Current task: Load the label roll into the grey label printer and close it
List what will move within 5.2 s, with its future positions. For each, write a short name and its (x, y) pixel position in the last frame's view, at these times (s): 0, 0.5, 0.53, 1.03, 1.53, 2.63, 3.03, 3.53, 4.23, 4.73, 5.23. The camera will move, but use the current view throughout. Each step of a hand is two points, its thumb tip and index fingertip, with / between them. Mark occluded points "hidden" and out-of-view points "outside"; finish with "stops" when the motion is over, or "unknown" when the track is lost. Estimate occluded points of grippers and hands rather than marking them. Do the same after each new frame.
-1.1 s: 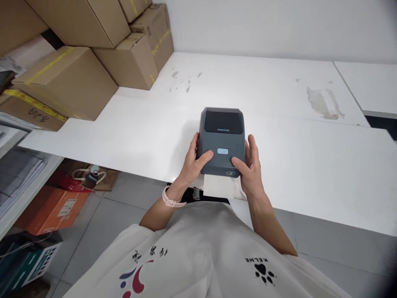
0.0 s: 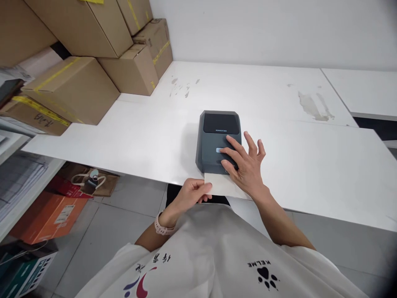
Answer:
grey label printer lid: (220, 142) (222, 138) (223, 136) (230, 76) (230, 76) (230, 76) (230, 76) (228, 75) (223, 142) (222, 144) (219, 143)
white label roll: hidden hidden hidden (217, 136) (216, 135) (256, 125) (216, 135) (217, 135) hidden hidden hidden
left hand: (210, 180)/(205, 195) (195, 158)/(196, 138) (193, 155)/(197, 134) (201, 142)/(199, 125) (201, 142)/(201, 125) (201, 142)/(200, 125) (200, 143)/(201, 125) (202, 142)/(199, 125) (228, 124)/(217, 100) (233, 128)/(225, 110) (209, 177)/(208, 191)
right hand: (222, 160)/(218, 152) (251, 163)/(248, 143) (255, 160)/(251, 139) (240, 78)/(265, 38) (211, 145)/(206, 126) (236, 133)/(238, 112) (211, 144)/(209, 128) (283, 25)/(261, 23) (229, 151)/(250, 126) (229, 153)/(246, 131) (232, 156)/(226, 147)

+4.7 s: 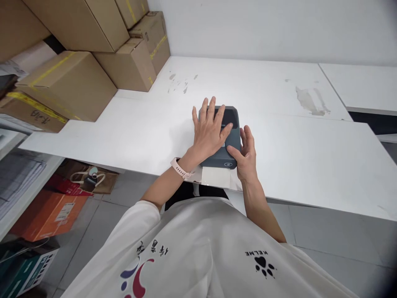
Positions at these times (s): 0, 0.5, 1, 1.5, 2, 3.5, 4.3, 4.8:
grey label printer lid: (221, 138) (218, 137) (218, 137) (218, 137) (221, 131) (228, 67) stops
white label roll: hidden hidden hidden hidden hidden (268, 124) (243, 112) (214, 129)
left hand: (232, 121)/(224, 104) (208, 170)/(207, 183) (214, 172)/(200, 183) (200, 167)/(200, 175) (194, 153)/(196, 132) (199, 135)/(198, 115) stops
right hand: (228, 146)/(245, 125) (231, 149)/(225, 141) (231, 148)/(222, 144) (227, 155)/(225, 144) (249, 157)/(250, 134) (259, 130)/(267, 98) (227, 124)/(226, 103) (210, 136)/(208, 124)

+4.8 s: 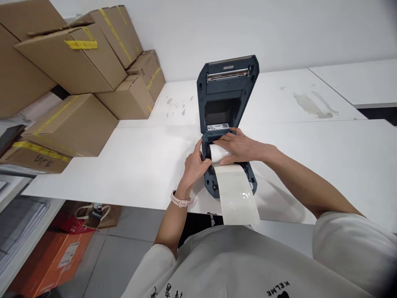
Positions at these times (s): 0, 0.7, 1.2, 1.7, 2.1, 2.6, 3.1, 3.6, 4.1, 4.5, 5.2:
grey label printer lid: (226, 93) (235, 141) (232, 160) (230, 163) (230, 163) (229, 163) (228, 159) (232, 109) (227, 94) stops
white label roll: (221, 152) hidden hidden hidden hidden hidden hidden (224, 155) (222, 155) (226, 154) (274, 153)
left hand: (207, 161)/(202, 139) (192, 151)/(188, 139) (243, 154)/(232, 129) (213, 198)/(214, 211) (233, 215)/(229, 233) (210, 191)/(203, 170) (205, 186)/(200, 165) (202, 146)/(198, 135) (206, 160)/(205, 147) stops
right hand: (218, 162)/(213, 148) (262, 129)/(235, 127) (241, 169)/(245, 139) (246, 169)/(242, 150) (243, 179)/(231, 171) (251, 191)/(257, 166) (243, 192)/(255, 163) (255, 124)/(262, 97) (212, 146)/(211, 132) (228, 166)/(215, 139) (264, 158)/(266, 143)

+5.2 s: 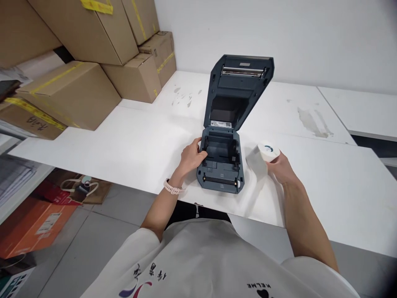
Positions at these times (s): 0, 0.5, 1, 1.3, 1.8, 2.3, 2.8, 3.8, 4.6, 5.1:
grey label printer lid: (237, 90) (237, 90) (237, 90) (237, 90) (240, 121) (223, 157) (223, 156) (224, 158) (237, 90) (237, 90)
white label roll: (267, 158) (220, 144) (220, 148) (220, 149) (220, 149) (220, 149) (220, 149) (220, 149) (220, 149) (225, 146)
left hand: (203, 154)/(204, 140) (203, 154)/(204, 140) (203, 153)/(204, 140) (203, 153)/(202, 139) (231, 226)/(238, 197) (215, 172)/(200, 149) (207, 194)/(205, 202) (202, 185)/(196, 162) (204, 153)/(204, 140) (203, 153)/(204, 140)
right hand: (257, 161)/(262, 148) (215, 156)/(212, 136) (216, 150)/(212, 138) (278, 77)/(275, 67) (287, 106)/(253, 113) (231, 173)/(248, 153) (233, 173)/(248, 152) (236, 192)/(248, 170) (233, 112)/(239, 90) (224, 159)/(218, 133)

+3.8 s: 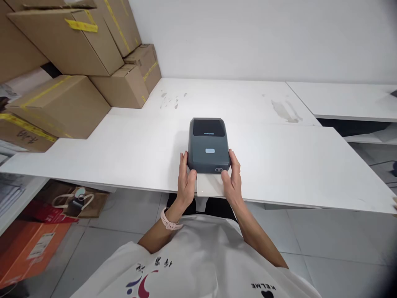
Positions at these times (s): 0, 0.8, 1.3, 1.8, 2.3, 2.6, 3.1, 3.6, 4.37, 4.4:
grey label printer lid: (208, 145) (211, 87) (211, 87) (211, 87) (211, 87) (211, 87) (211, 87) (211, 87) (211, 132) (210, 138)
white label roll: (206, 141) (206, 141) (210, 136) (248, 145) (219, 133) (206, 141) stops
left hand: (192, 170)/(186, 152) (192, 146)/(192, 135) (192, 146)/(192, 136) (191, 146)/(192, 136) (192, 146)/(192, 136) (192, 146)/(192, 136) (192, 146)/(192, 136) (193, 146)/(192, 136) (178, 152)/(181, 148) (178, 151)/(182, 147)
right hand: (222, 172)/(230, 152) (210, 105)/(212, 87) (209, 146)/(202, 125) (239, 150)/(245, 135) (214, 141)/(212, 123) (204, 147)/(199, 133) (208, 148)/(202, 139) (204, 169)/(197, 156) (234, 123)/(219, 121) (226, 135)/(216, 130)

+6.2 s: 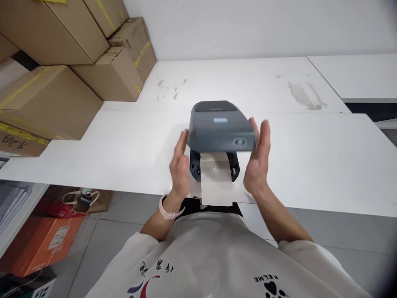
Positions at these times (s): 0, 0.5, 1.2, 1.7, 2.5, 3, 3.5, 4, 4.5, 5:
grey label printer lid: (220, 126) (216, 71) (217, 71) (217, 71) (217, 71) (217, 71) (214, 143) (216, 148) stops
white label roll: (211, 138) (211, 138) (217, 137) (260, 138) (210, 137) (212, 140) stops
left hand: (186, 152)/(185, 130) (198, 145)/(193, 126) (195, 145)/(193, 132) (195, 146)/(193, 132) (195, 145)/(193, 132) (195, 146)/(193, 132) (175, 121)/(172, 108) (218, 138)/(209, 119) (214, 192)/(205, 210) (182, 175)/(187, 170)
right hand: (248, 161)/(261, 119) (230, 42)/(238, 6) (217, 150)/(205, 112) (250, 144)/(263, 119) (206, 147)/(199, 128) (278, 6)/outside (228, 137)/(218, 135) (227, 153)/(231, 126) (229, 156)/(218, 147) (229, 172)/(229, 151)

